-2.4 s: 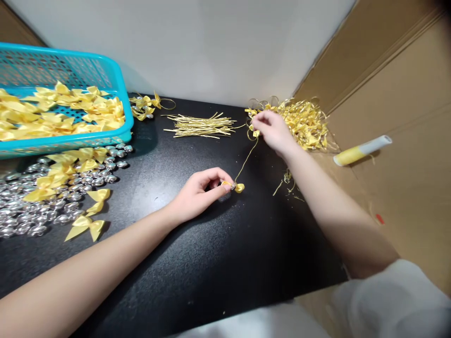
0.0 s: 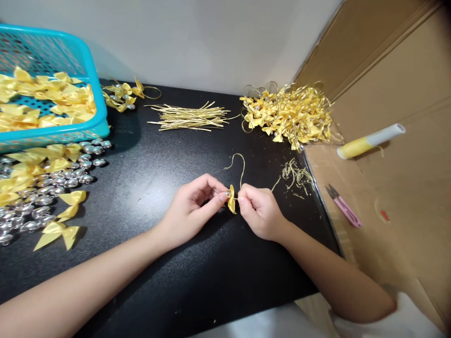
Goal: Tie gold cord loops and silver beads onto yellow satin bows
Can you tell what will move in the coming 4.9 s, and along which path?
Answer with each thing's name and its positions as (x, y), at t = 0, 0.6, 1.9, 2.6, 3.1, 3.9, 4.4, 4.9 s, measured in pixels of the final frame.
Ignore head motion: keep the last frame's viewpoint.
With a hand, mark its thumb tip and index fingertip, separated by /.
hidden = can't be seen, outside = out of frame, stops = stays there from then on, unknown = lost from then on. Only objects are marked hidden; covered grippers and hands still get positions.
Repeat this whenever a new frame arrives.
yellow satin bow with silver bead: (231, 199) (235, 205) (232, 202) (230, 206) (237, 209) (236, 203) stops
left hand: (231, 195)/(227, 198) (234, 200)/(237, 191) (232, 197)/(237, 197) (239, 218)/(234, 209) (235, 202)/(238, 203) (233, 197)/(237, 202) (234, 198)/(240, 195) (234, 201)/(242, 191)
right hand: (238, 200)/(248, 212) (241, 200)/(244, 212) (241, 195)/(249, 208) (239, 200)/(263, 209) (238, 201)/(262, 209) (236, 212)/(264, 210) (235, 207)/(263, 209) (235, 204)/(261, 210)

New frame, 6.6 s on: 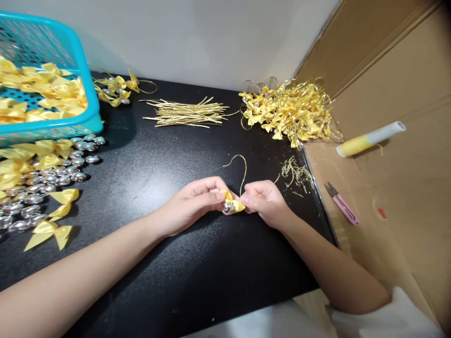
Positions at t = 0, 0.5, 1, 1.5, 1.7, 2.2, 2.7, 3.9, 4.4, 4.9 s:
yellow satin bow with silver bead: (232, 204) (227, 223) (92, 158) (157, 199) (175, 210) (201, 227) (226, 244) stops
long thin gold thread: (245, 163) (245, 169) (208, 158) (221, 166) (249, 172) (236, 172) (216, 171) (213, 178) stops
left hand: (232, 196)/(230, 203) (230, 224)/(228, 223) (100, 152)/(121, 163) unknown
right hand: (235, 200)/(262, 204) (237, 204)/(267, 205) (303, 161)/(312, 176) (318, 155)/(316, 155) (335, 132)/(335, 136) (282, 85)/(284, 89) (204, 104)/(208, 104) (186, 113)/(187, 114) (167, 114)/(170, 117) (151, 110)/(152, 111)

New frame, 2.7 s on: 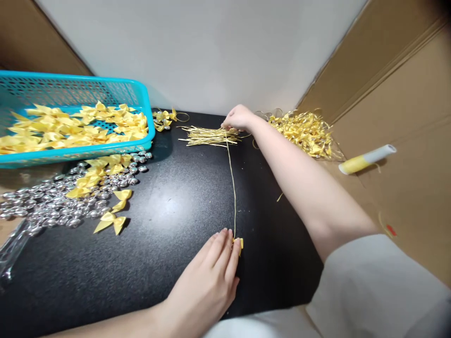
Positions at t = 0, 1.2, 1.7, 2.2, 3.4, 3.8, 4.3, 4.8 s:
short gold cord for loop: hidden hidden hidden hidden (235, 190) (232, 203) (233, 195) (233, 203)
left hand: (238, 270)/(240, 244) (228, 209)/(230, 204) (218, 203)/(219, 201) (217, 204)/(219, 203) (222, 199)/(217, 205) (224, 208)/(221, 212) (227, 200)/(227, 208) (223, 203)/(226, 194)
right hand: (224, 129)/(227, 129) (210, 136)/(210, 136) (196, 136)/(197, 138) (184, 134)/(185, 134) (252, 189)/(249, 186) (242, 199)/(241, 201) (242, 198)/(243, 203) (241, 204)/(244, 202)

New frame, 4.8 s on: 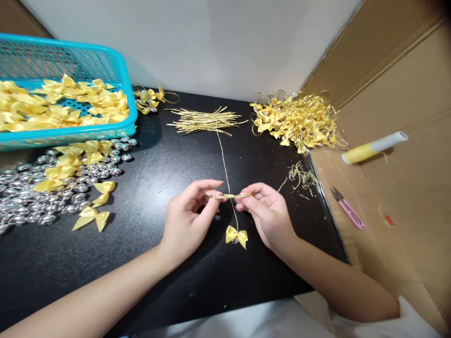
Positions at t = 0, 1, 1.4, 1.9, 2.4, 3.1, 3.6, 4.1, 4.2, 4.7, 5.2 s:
yellow satin bow with silver bead: (237, 237) (237, 237) (237, 237) (237, 237) (237, 237) (237, 237) (237, 237) (240, 234) (240, 230) (241, 207) (239, 206)
long thin gold thread: (227, 177) (227, 177) (227, 177) (227, 177) (227, 177) (227, 177) (227, 177) (227, 177) (227, 177) (224, 165) (228, 165)
short gold cord for loop: (230, 196) (232, 212) (240, 211) (240, 215) (232, 215) (233, 217) (245, 235) (243, 238) (242, 235) (247, 211) (247, 213)
left hand: (220, 196)/(222, 186) (224, 207)/(231, 200) (217, 200)/(227, 201) (230, 206)/(231, 212) (226, 204)/(229, 212) (228, 209)/(228, 219) (228, 217)/(229, 225) (232, 229)/(227, 233) (232, 226)/(228, 232) (242, 206)/(238, 203) (242, 208)/(239, 208)
right hand: (239, 197)/(242, 195) (237, 198)/(239, 197) (237, 198)/(242, 196) (233, 201)/(244, 198) (230, 207)/(236, 199) (235, 206)/(231, 212) (246, 223)/(245, 233) (248, 229)/(245, 237) (248, 227)/(245, 234) (250, 203)/(248, 210) (248, 203)/(243, 209)

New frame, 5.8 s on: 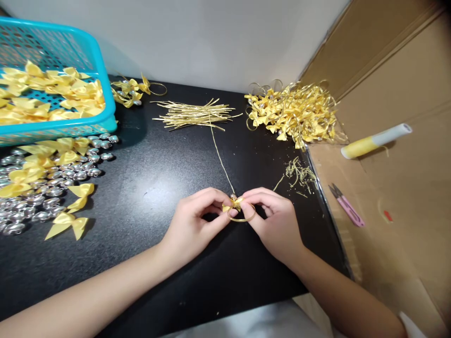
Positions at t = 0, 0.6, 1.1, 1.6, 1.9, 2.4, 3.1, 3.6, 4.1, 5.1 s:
yellow satin bow with silver bead: (233, 205) (233, 204) (233, 203) (231, 201) (232, 202) (230, 203) (226, 197) (214, 184) (209, 174) (193, 160)
long thin gold thread: (221, 161) (222, 160) (222, 161) (221, 162) (221, 161) (220, 161) (227, 162) (254, 209) (307, 200) (275, 199)
short gold cord for loop: (240, 214) (239, 213) (236, 212) (229, 205) (229, 204) (229, 205) (223, 199) (211, 177) (202, 172) (185, 157)
left hand: (235, 213)/(232, 212) (235, 213)/(230, 207) (239, 209)/(229, 208) (233, 207)/(222, 200) (234, 208)/(224, 205) (232, 210)/(225, 206) (227, 201)/(215, 196) (219, 185)/(205, 181) (215, 176)/(203, 173) (197, 162)/(187, 158)
right hand: (242, 203)/(237, 210) (243, 203)/(238, 209) (240, 204)/(236, 212) (234, 218)/(227, 208) (239, 205)/(237, 205) (239, 206)/(237, 214) (236, 208)/(238, 206) (314, 259)/(300, 271) (423, 233)/(420, 234) (351, 211)/(349, 218)

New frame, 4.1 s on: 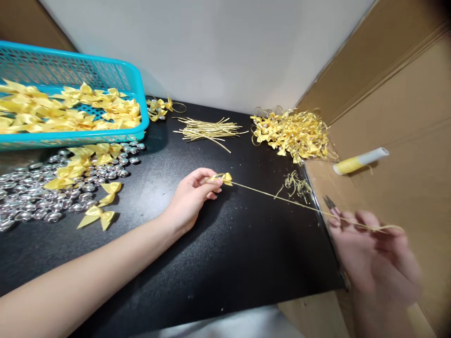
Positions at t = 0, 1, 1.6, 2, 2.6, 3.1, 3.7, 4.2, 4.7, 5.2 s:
yellow satin bow with silver bead: (222, 179) (211, 166) (240, 192) (242, 199) (232, 189) (226, 185) (225, 189) (222, 196) (220, 199) (225, 200)
long thin gold thread: (303, 206) (276, 206) (258, 212) (255, 211) (256, 210) (299, 190) (285, 204) (230, 208) (240, 204) (250, 201)
short gold cord for loop: (215, 177) (204, 164) (232, 215) (231, 218) (219, 187) (219, 177) (213, 185) (211, 196) (211, 184) (212, 196)
left hand: (226, 182)/(215, 178) (213, 168)/(205, 165) (231, 200)/(241, 209) (232, 203)/(238, 210) (235, 190)/(222, 182) (227, 186)/(217, 178) (233, 190)/(225, 186) (233, 187)/(225, 195) (228, 181)/(222, 175) (231, 190)/(224, 179)
right hand: (394, 233)/(392, 234) (341, 218)/(340, 224) (277, 191)/(278, 202) (243, 214)/(265, 209) (298, 176)/(295, 191) (410, 174)/(410, 183) (382, 164)/(381, 176) (225, 199)/(225, 191) (220, 213)/(221, 206) (251, 180)/(262, 177)

